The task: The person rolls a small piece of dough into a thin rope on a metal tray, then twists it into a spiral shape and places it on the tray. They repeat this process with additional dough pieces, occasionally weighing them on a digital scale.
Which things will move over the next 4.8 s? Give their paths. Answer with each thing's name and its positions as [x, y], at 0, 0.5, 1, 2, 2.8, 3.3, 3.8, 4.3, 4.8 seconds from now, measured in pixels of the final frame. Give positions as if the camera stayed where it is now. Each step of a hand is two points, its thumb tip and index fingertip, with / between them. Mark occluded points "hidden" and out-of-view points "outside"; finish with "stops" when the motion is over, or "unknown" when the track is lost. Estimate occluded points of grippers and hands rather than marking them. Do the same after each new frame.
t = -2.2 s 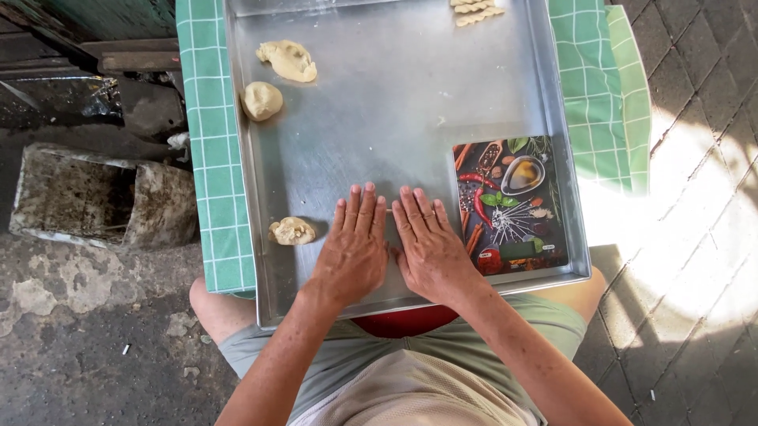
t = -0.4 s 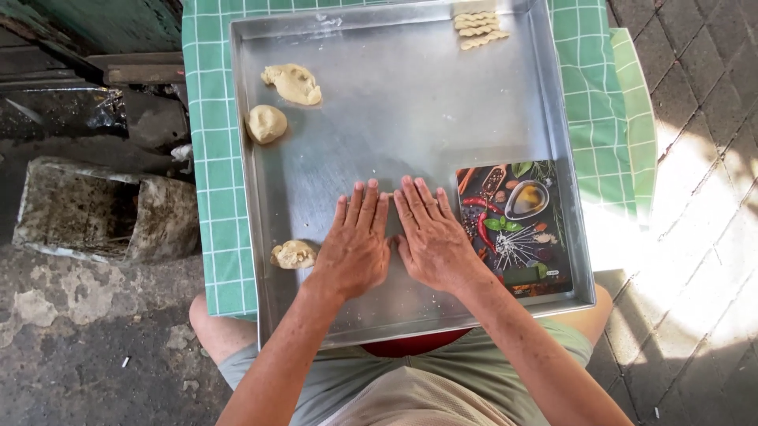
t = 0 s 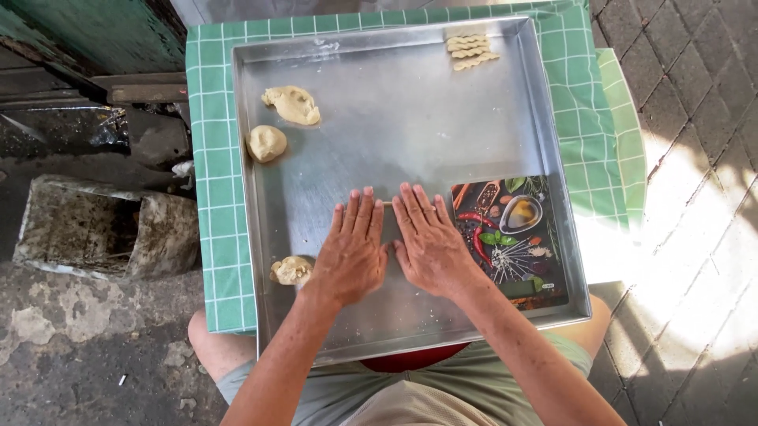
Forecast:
thin dough rope: [387, 202] [384, 191] [384, 179] [391, 168] [427, 267] [435, 270] [461, 398] outside [434, 419]
left hand: [387, 252]/[379, 206] [385, 238]/[379, 193] [381, 215]/[376, 171] [391, 171]/[389, 171] [444, 256]/[450, 243] [439, 265]/[451, 235] [441, 409]/[467, 416] outside outside/[429, 413]
right hand: [395, 247]/[395, 201] [391, 235]/[389, 191] [393, 216]/[389, 173] [439, 183]/[430, 166] [438, 258]/[434, 245] [422, 289]/[410, 278] [442, 398]/[434, 405] outside outside

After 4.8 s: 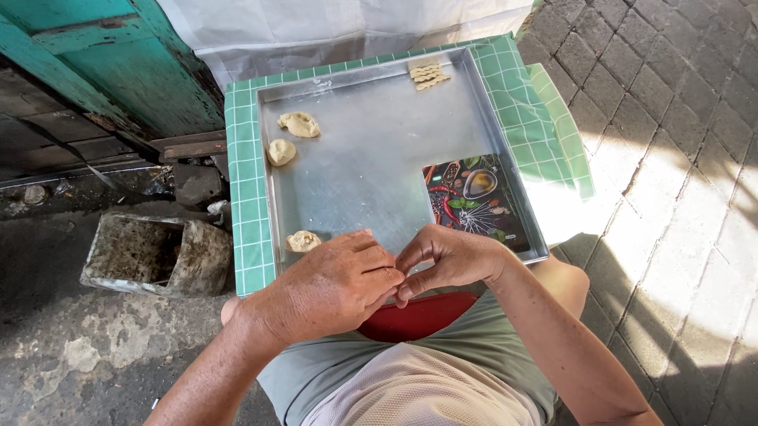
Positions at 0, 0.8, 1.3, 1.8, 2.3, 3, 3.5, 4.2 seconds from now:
thin dough rope: [397, 284] [395, 273] [398, 268] [401, 253] [398, 256] [399, 271] [402, 270] [392, 265]
left hand: [400, 294]/[395, 285] [390, 283]/[375, 287] [388, 262]/[375, 265] [382, 259]/[380, 264] [386, 268]/[393, 252] [383, 274]/[391, 258] [381, 275]/[394, 267] [377, 268]/[386, 265]
right hand: [396, 301]/[395, 302] [391, 283]/[381, 278] [408, 249]/[389, 274] [402, 268]/[388, 250] [403, 266]/[390, 249] [397, 273]/[387, 263] [418, 256]/[401, 256] [402, 272]/[398, 253]

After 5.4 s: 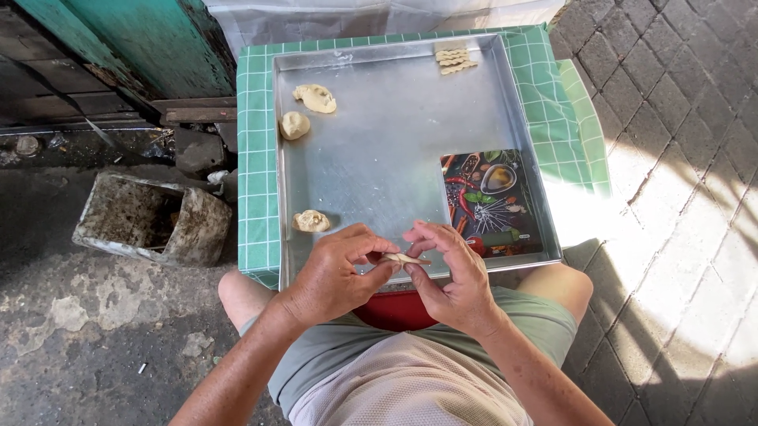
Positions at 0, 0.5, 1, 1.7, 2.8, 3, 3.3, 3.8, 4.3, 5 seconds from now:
right hand: [407, 263]/[415, 223] [413, 260]/[396, 251] [405, 271]/[398, 257] [410, 273]/[401, 249] [406, 269]/[398, 250] [409, 264]/[401, 250] [409, 265]/[405, 244] [415, 266]/[407, 253] [404, 273]/[401, 260] [416, 257]/[404, 261]

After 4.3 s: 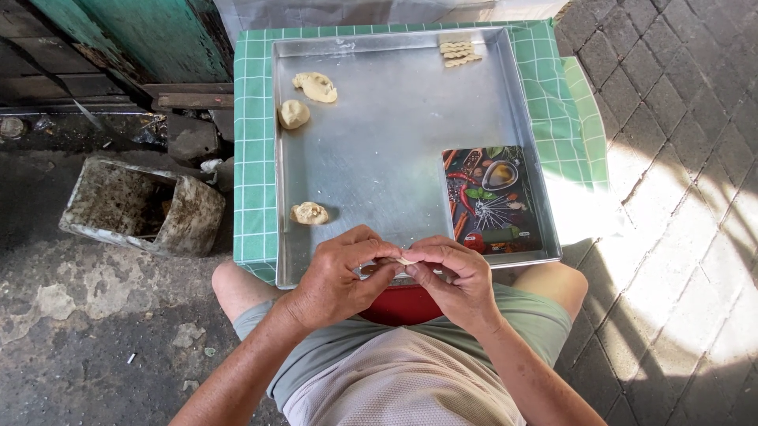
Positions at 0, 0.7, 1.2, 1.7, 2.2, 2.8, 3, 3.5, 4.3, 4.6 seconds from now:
thin dough rope: [403, 260] [406, 256] [400, 257] [399, 252] [406, 242] [463, 98] [465, 73] stops
left hand: [397, 262]/[403, 256] [395, 257]/[402, 252] [395, 261]/[402, 254] [383, 260]/[393, 246] [385, 243]/[388, 230] [445, 103]/[450, 90] [454, 76]/[459, 62] [451, 72]/[446, 72] [451, 67]/[452, 64] [451, 67]/[458, 71]
right hand: [406, 268]/[404, 255] [419, 252]/[406, 256] [407, 261]/[403, 258] [422, 249]/[414, 247] [428, 237]/[423, 238] [479, 98]/[478, 96] [480, 72]/[480, 68] [478, 71]/[478, 65] [477, 75]/[479, 73] [476, 75]/[479, 73]

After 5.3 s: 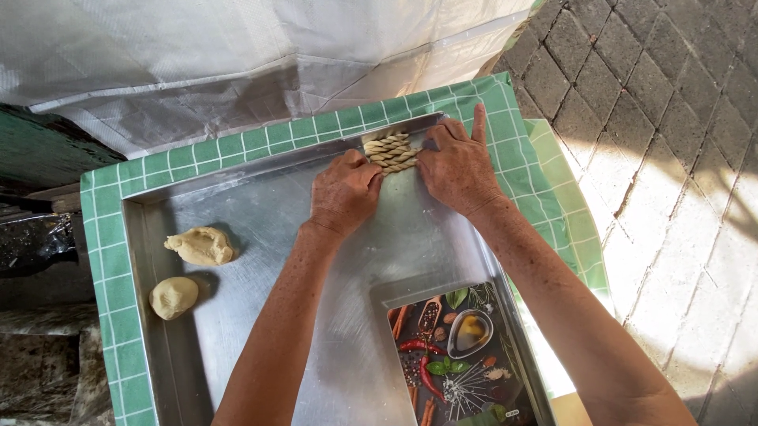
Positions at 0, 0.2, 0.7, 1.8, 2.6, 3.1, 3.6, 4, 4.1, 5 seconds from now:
left hand: [381, 177]/[378, 177] [379, 176]/[374, 174] [365, 179]/[359, 174] outside outside outside outside outside outside outside
right hand: [421, 162]/[422, 159] [420, 161]/[424, 157] [439, 164]/[435, 158] unknown

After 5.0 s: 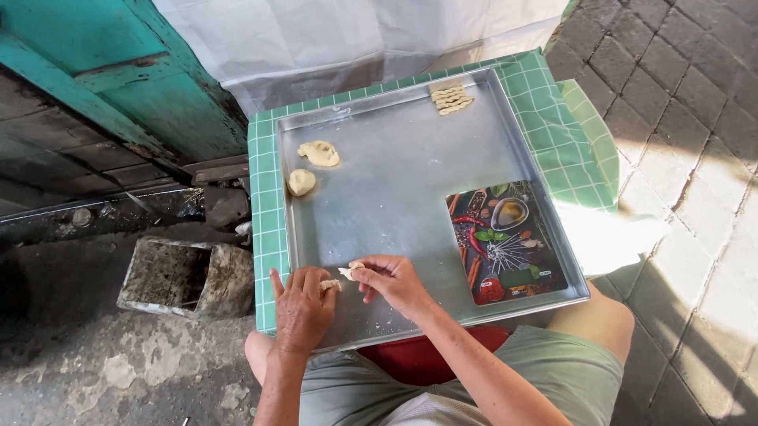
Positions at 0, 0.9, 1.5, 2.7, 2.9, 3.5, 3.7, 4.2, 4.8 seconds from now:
small pinch of dough: [351, 271] [381, 271] [471, 261] [500, 244] [462, 252] [506, 239] [506, 240] [497, 245] hidden
left hand: [330, 289]/[328, 280] [382, 277]/[379, 271] [422, 295]/[417, 262] [493, 254]/[498, 245] [458, 260]/[459, 251] [499, 249]/[503, 241] [497, 251]/[501, 243] [420, 247]/[421, 239] [403, 251]/[405, 245]
right hand: [353, 274]/[347, 271] [385, 274]/[385, 272] [484, 261]/[476, 257] [562, 286]/[548, 275] [549, 274]/[540, 262] [560, 274]/[553, 263] [561, 276]/[555, 265] [498, 315]/[487, 307] [453, 265]/[448, 254]

